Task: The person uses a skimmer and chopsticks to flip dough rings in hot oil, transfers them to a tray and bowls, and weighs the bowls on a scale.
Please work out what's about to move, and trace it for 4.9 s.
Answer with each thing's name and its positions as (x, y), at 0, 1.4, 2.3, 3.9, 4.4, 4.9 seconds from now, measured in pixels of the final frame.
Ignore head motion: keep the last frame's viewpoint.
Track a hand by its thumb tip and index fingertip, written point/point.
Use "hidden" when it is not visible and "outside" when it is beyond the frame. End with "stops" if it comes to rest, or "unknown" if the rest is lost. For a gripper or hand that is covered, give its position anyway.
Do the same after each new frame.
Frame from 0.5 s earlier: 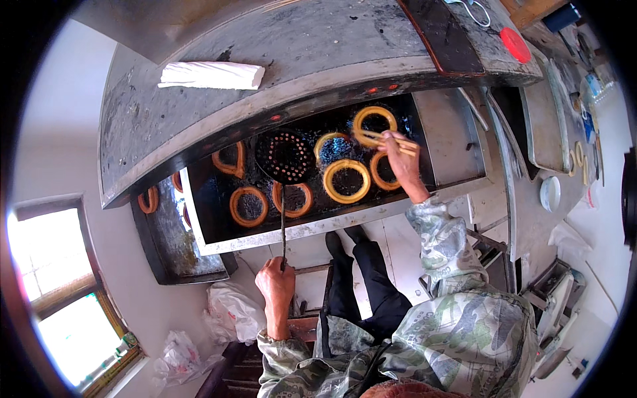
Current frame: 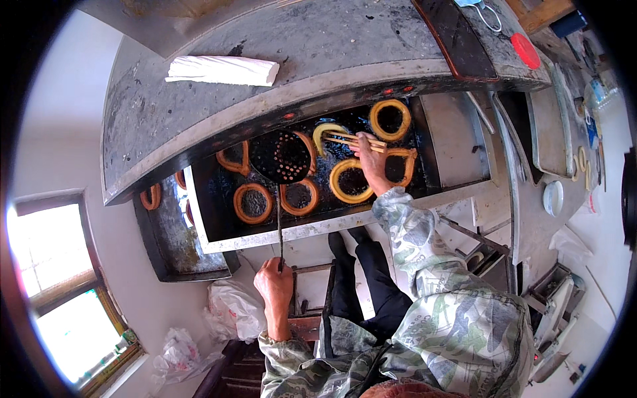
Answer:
black perforated skimmer: (280, 159) (287, 153) (312, 155) (404, 142) (336, 129) (314, 165)
pair of wooden chopsticks: (355, 141) (397, 131) (423, 146) (453, 177) (420, 177) (389, 174)
pale yellow dough ring: (331, 139) (311, 123) stops
golden dough ring: (389, 119) (388, 118) (388, 125) (379, 94) stops
left hand: (284, 266)/(281, 261) (287, 266)/(285, 261) (290, 263)/(288, 260) (341, 224)/(341, 220) (300, 239)/(298, 235) (290, 258)/(287, 255)
right hand: (361, 135)/(357, 135) (408, 128)/(405, 128) (432, 142)/(427, 139) (467, 172)/(461, 171) (429, 169)/(421, 169) (393, 165)/(389, 165)

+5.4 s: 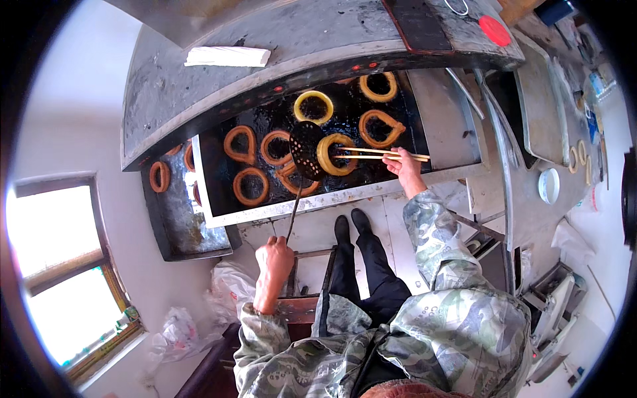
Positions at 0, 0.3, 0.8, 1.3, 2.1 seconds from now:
black perforated skimmer: (308, 153) (324, 153) (314, 156) (313, 153) (216, 176)
pair of wooden chopsticks: (382, 154) (402, 154) (398, 152) (416, 164) (357, 152)
golden dough ring: (337, 154) (349, 157) stops
left hand: (286, 248)/(284, 246) (302, 255)/(299, 251) (299, 253)/(298, 250) (303, 255)/(301, 252) (258, 279)/(258, 274)
right hand: (400, 147)/(393, 149) (412, 144)/(407, 146) (398, 144)/(396, 143) (426, 160)/(422, 156) (376, 141)/(372, 139)

